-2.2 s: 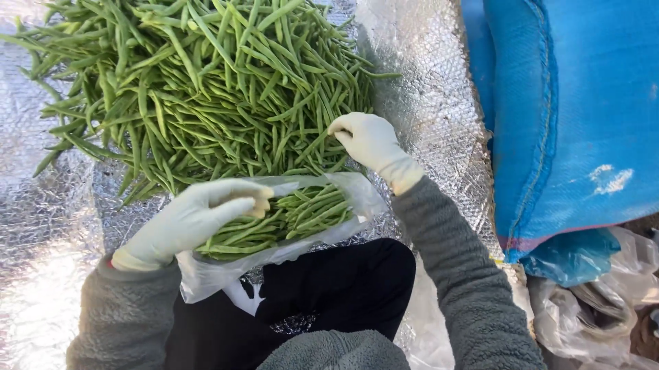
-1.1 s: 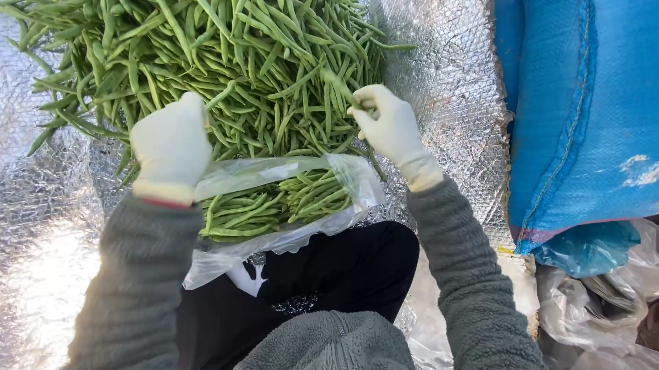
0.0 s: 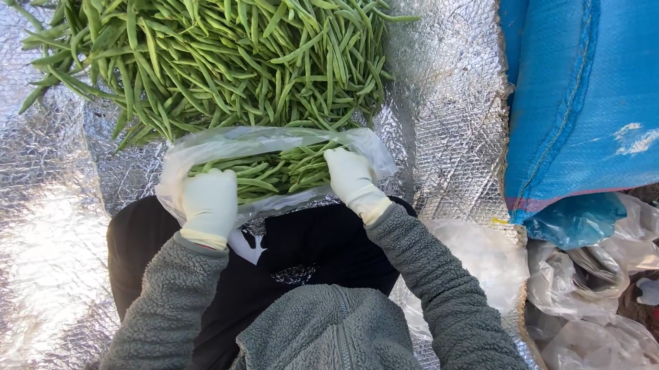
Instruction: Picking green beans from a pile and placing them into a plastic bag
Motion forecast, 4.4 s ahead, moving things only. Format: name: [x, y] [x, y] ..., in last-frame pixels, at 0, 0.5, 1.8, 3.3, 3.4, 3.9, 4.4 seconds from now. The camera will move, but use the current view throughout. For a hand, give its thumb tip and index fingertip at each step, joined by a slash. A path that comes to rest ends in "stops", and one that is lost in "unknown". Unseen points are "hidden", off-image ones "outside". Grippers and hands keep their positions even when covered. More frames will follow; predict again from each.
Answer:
green bean: hidden hidden hidden hidden hidden [170, 107] [132, 117]
left hand: [223, 184]/[226, 186] [234, 189]/[234, 194] [188, 123]/[180, 115] [237, 162]/[241, 152] [180, 125]/[185, 114] [167, 127]/[156, 129] [142, 147]/[139, 139]
right hand: [340, 167]/[331, 161] [338, 156]/[322, 145] [377, 39]/[375, 36] [379, 112]/[370, 107] [371, 111]/[358, 109] [347, 103]/[336, 90] [341, 99]/[351, 101]

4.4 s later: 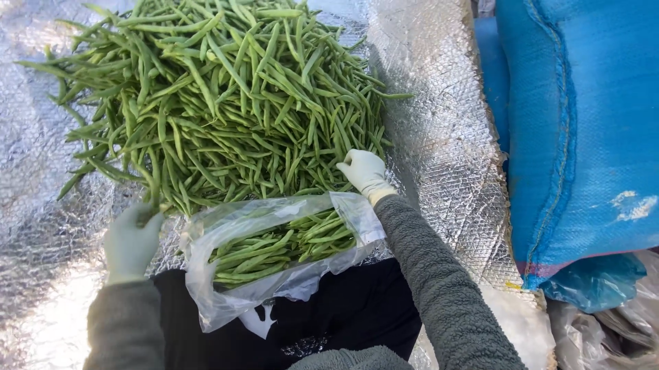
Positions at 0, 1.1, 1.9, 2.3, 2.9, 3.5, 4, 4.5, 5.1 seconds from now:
clear plastic bag of green beans: [280, 252] [280, 252] [276, 235] [279, 235] [280, 240] [279, 234] [278, 240] [282, 246] [294, 239]
green bean: [154, 192] [283, 247] hidden hidden hidden hidden hidden hidden hidden
left hand: [160, 218]/[158, 210] [249, 257]/[253, 250] [221, 242]/[223, 244] [264, 277]/[242, 269] [310, 271]/[310, 273] [241, 256]/[198, 214] [186, 243]/[196, 236] [185, 253]/[192, 239] [285, 230]/[286, 217]
right hand: [340, 167]/[349, 167] [349, 167]/[350, 163] [333, 211]/[330, 211] [356, 209]/[351, 200] [324, 250]/[297, 197] [323, 230]/[311, 185] [377, 189]/[373, 184] [394, 209]/[380, 203] [319, 248]/[292, 213]

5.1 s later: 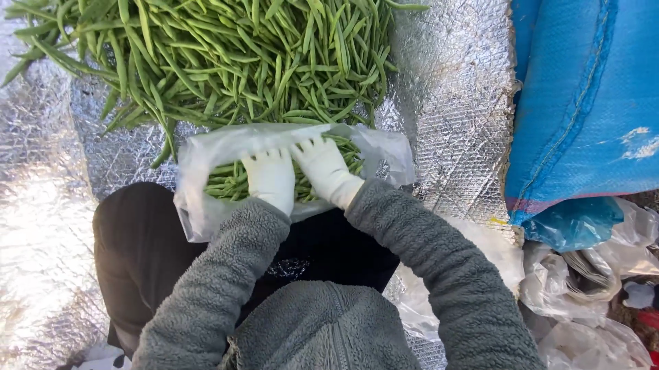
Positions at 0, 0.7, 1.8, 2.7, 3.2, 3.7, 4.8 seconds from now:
clear plastic bag of green beans: [290, 175] [281, 177] [267, 174] [276, 183] [281, 190] [274, 192] [286, 201]
left hand: [281, 164]/[282, 150] [250, 197]/[227, 178] [226, 238]/[226, 225] [195, 196]/[194, 181] [196, 177]/[204, 183] [195, 202]/[191, 201] [281, 213]/[280, 171]
right hand: [316, 187]/[290, 146] [290, 187]/[281, 156] [234, 195]/[206, 153] [375, 166]/[374, 163] [369, 163]/[381, 169] [355, 166]/[351, 126] [304, 195]/[294, 183]

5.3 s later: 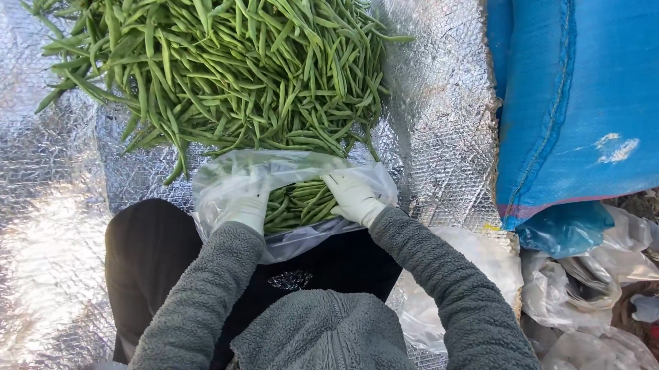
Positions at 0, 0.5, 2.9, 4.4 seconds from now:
clear plastic bag of green beans: [292, 201] [287, 196] [278, 234] [287, 189]
left hand: [275, 230]/[269, 168] [279, 235]/[274, 170] [235, 292]/[232, 266] [197, 81]/[200, 83]
right hand: [336, 213]/[326, 176] [322, 222]/[292, 182] [298, 219]/[299, 203] [342, 121]/[333, 120]

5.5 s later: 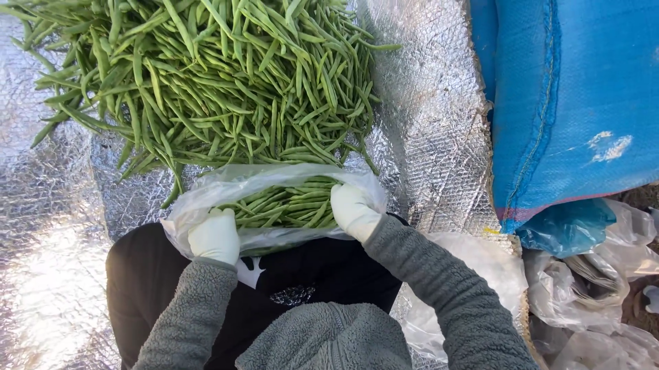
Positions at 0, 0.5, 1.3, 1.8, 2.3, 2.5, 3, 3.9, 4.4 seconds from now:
left hand: [228, 221]/[228, 220] [244, 148]/[246, 143] [221, 121]/[222, 117] [279, 202]/[286, 192] [255, 210]/[256, 213] [255, 210]/[253, 214] [272, 209]/[275, 197] [213, 100]/[214, 94] [210, 97]/[214, 102]
right hand: [340, 195]/[334, 185] [331, 125]/[325, 124] [345, 107]/[338, 106] [318, 199]/[313, 193] [331, 191]/[327, 195] [332, 194]/[328, 195] [339, 138]/[330, 135] [335, 100]/[340, 90] [342, 104]/[341, 97]

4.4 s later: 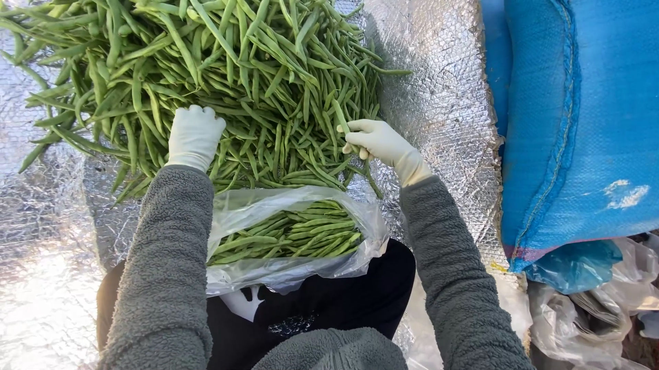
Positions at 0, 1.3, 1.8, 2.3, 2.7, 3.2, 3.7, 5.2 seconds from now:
green bean: hidden hidden hidden hidden hidden [371, 150] [294, 231] hidden
left hand: [210, 123]/[214, 127] [289, 251]/[291, 248] [277, 258]/[279, 237] [228, 166]/[217, 163] [221, 158]/[219, 154] [147, 170]/[156, 170] [244, 245]/[249, 248] [214, 182]/[213, 185]
right hand: [347, 140]/[346, 129] [341, 230]/[336, 232] [339, 224]/[326, 212] [330, 163]/[326, 152] [325, 163]/[327, 154] [367, 158]/[355, 151] [309, 232]/[306, 230] [318, 152]/[320, 146]

